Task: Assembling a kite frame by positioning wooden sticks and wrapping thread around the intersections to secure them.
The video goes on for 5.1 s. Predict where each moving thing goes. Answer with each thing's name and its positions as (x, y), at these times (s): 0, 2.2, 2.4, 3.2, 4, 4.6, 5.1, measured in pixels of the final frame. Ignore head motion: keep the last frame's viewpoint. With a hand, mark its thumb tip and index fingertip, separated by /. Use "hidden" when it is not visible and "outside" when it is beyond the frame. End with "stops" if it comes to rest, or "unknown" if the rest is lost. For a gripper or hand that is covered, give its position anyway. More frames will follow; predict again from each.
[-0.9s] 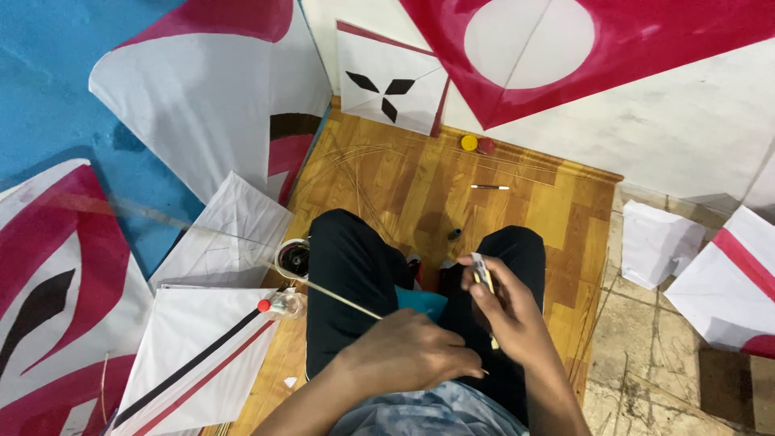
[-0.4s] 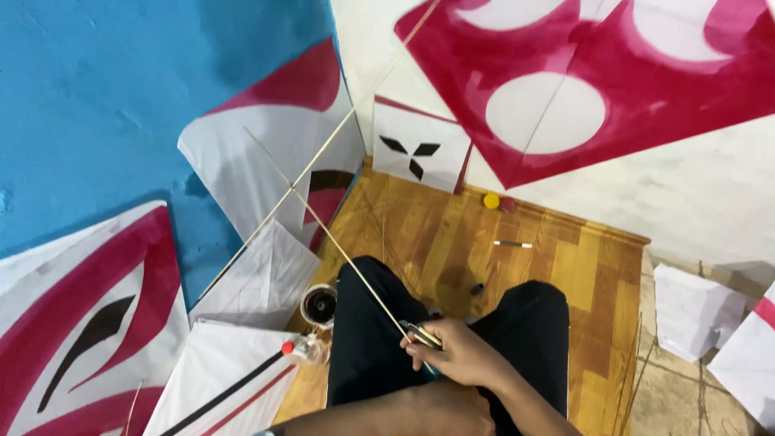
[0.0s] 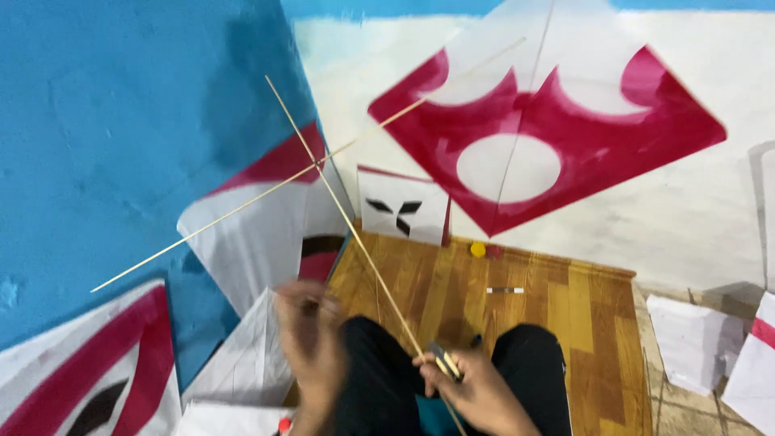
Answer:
crossed wooden stick kite frame: (317, 165) (315, 147) (318, 164) (305, 203) (302, 194) (300, 220) (311, 233)
left hand: (326, 300)/(325, 300) (309, 149)/(328, 139) (313, 164)/(332, 157) (160, 276)/(122, 265) (139, 254)/(128, 239) (273, 228)/(286, 219) (277, 245)/(290, 236)

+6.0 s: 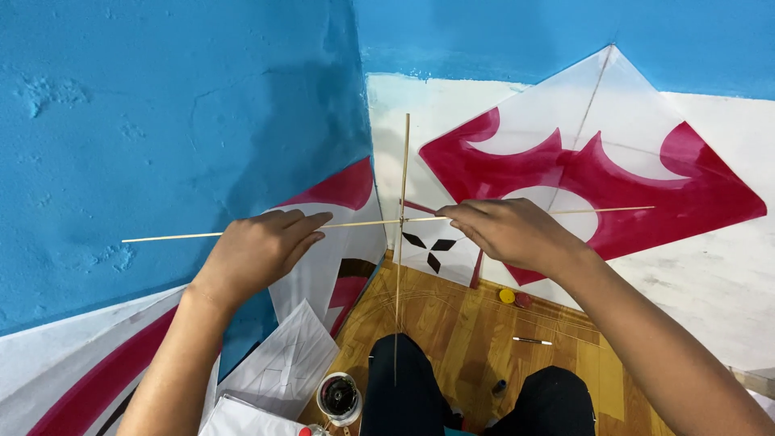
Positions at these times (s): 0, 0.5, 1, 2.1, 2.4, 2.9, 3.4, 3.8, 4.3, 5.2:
crossed wooden stick kite frame: (402, 220) (397, 229) (397, 226) (408, 221) (402, 221) (402, 222) (399, 205) (387, 203) (394, 200) (372, 220)
left hand: (321, 234)/(327, 222) (366, 236)/(387, 234) (375, 236)/(384, 231) (373, 228)/(394, 219) (391, 214)/(404, 230) (375, 225)/(385, 222) (328, 213)/(329, 213) (255, 220)/(247, 217) (237, 249)/(235, 240) (367, 221)/(382, 199)
right hand: (460, 225)/(444, 214) (446, 234)/(426, 236) (439, 233)/(435, 240) (419, 220)/(429, 243) (413, 219)/(421, 241) (431, 224)/(407, 213) (439, 217)/(436, 202) (562, 203)/(563, 194) (547, 233)/(544, 221) (571, 210)/(563, 207)

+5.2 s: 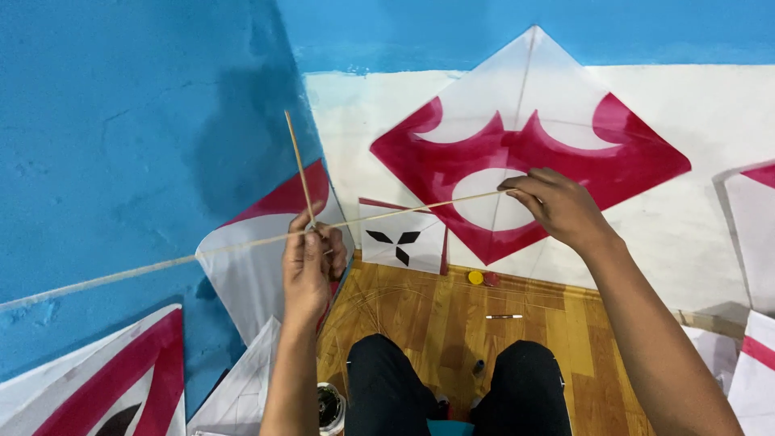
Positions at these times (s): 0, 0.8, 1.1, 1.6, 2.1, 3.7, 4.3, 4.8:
crossed wooden stick kite frame: (316, 229) (214, 232) (200, 239) (234, 248) (233, 236) hidden hidden (208, 221)
thread spool with blue ends: (478, 367) (478, 367) (478, 367) (478, 367) (478, 367) (478, 367) (477, 377) (417, 248)
left hand: (310, 231)/(322, 206) (195, 235)/(215, 225) (185, 236)/(207, 234) (234, 242)/(244, 242) (227, 232)/(252, 228) unknown
right hand: (509, 190)/(502, 188) (535, 186)/(515, 184) (543, 181)/(521, 175) (553, 159)/(500, 152) (519, 162)/(504, 160) (488, 356)/(493, 349) (479, 382)/(482, 382) (437, 255)/(432, 254)

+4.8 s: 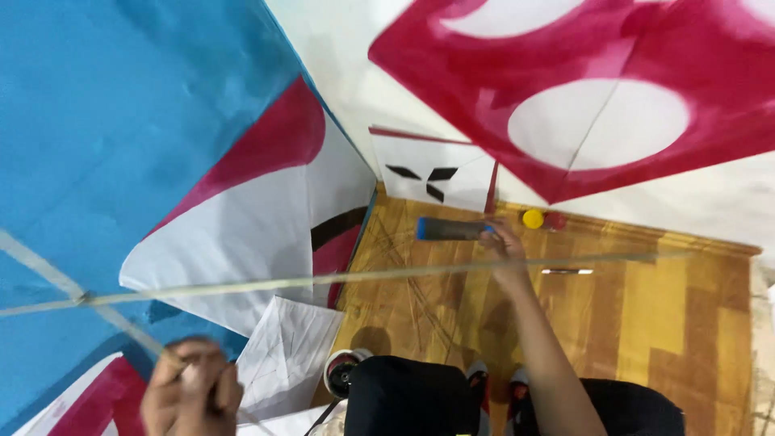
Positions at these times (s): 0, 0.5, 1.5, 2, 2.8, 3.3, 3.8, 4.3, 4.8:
crossed wooden stick kite frame: (82, 299) (169, 265) outside outside (109, 409) (51, 383) (199, 424) (185, 408) (81, 373)
thread spool with blue ends: (454, 229) (375, 339) (149, 318) (144, 293) outside (324, 424) outside outside outside
left hand: (201, 362)/(212, 358) (294, 381)/(288, 321) (101, 412)/(105, 351) (95, 390)/(90, 341) outside outside/(244, 396) outside outside/(274, 434) outside/(260, 407)
right hand: (484, 235)/(476, 228) (453, 312)/(418, 276) (699, 347)/(650, 340) outside outside/(401, 351) outside outside/(416, 432) outside outside/(409, 433)

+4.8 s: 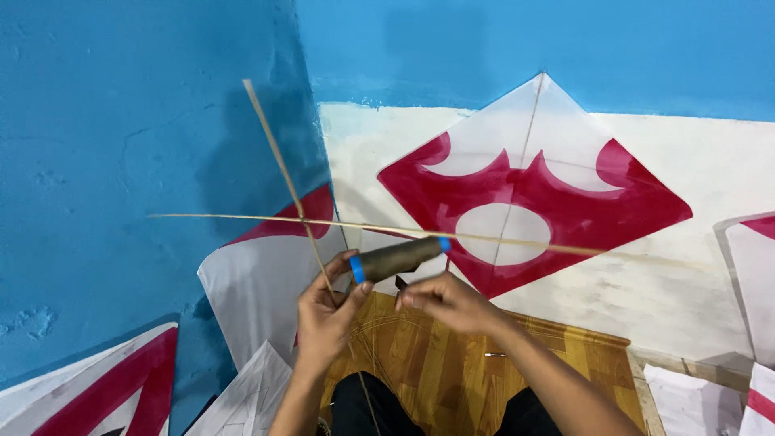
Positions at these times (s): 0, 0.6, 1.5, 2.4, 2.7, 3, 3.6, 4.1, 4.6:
crossed wooden stick kite frame: (304, 219) (310, 222) (267, 223) (52, 236) (116, 224) (272, 237) (356, 261) (398, 260) (396, 249)
thread spool with blue ends: (400, 259) (417, 284) (366, 250) (178, 218) (263, 215) (399, 242) (461, 305) (461, 312) (432, 293)
left hand: (367, 288)/(357, 254) (374, 296)/(372, 266) (342, 274)/(329, 247) (164, 244)/(141, 234) (245, 250)/(219, 228) (370, 278)/(345, 244) (419, 327)/(412, 286) (424, 329)/(423, 293) (399, 311)/(397, 280)
right hand: (409, 300)/(405, 311) (422, 288)/(414, 282) (409, 312)/(394, 313) unknown

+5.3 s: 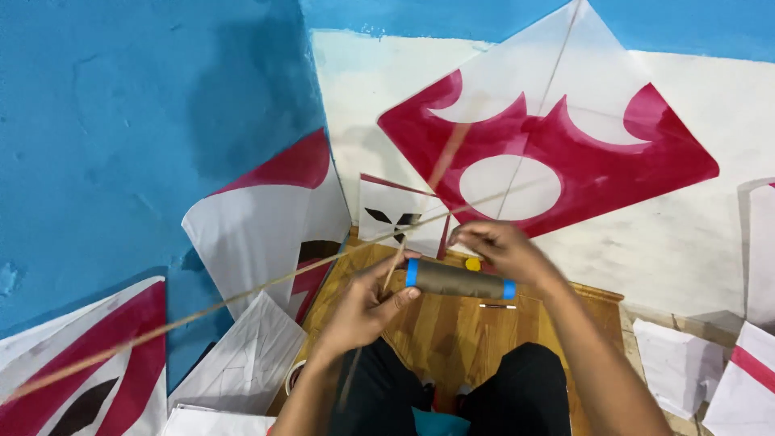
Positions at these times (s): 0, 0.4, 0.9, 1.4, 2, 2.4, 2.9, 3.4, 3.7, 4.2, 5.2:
crossed wooden stick kite frame: (408, 229) (395, 222) (367, 217) (319, 205) (317, 204) (335, 215) (303, 193) (273, 191) (261, 195) (344, 205) (293, 233)
thread spool with blue ends: (459, 281) (422, 271) (403, 234) (420, 239) (415, 245) (428, 272) (371, 215) (382, 209) (375, 207) (429, 228) (467, 333)
left hand: (419, 291)/(417, 251) (393, 292)/(392, 258) (375, 256)/(367, 228) (377, 266)/(373, 235) (371, 270)/(369, 240) (381, 286)/(384, 249) (347, 243)/(329, 215) (354, 242)/(336, 208) (348, 243)/(328, 212) (402, 256)/(388, 226) (325, 268)/(316, 249)
right hand: (461, 240)/(451, 243) (461, 272)/(441, 269) (444, 289)/(424, 288) (426, 279)/(418, 282) (435, 282)/(421, 288) (446, 234)/(446, 251) (504, 265)/(485, 266) (457, 263)/(446, 228) (415, 278)/(402, 286) (467, 240)/(454, 244) (456, 332)/(460, 332)

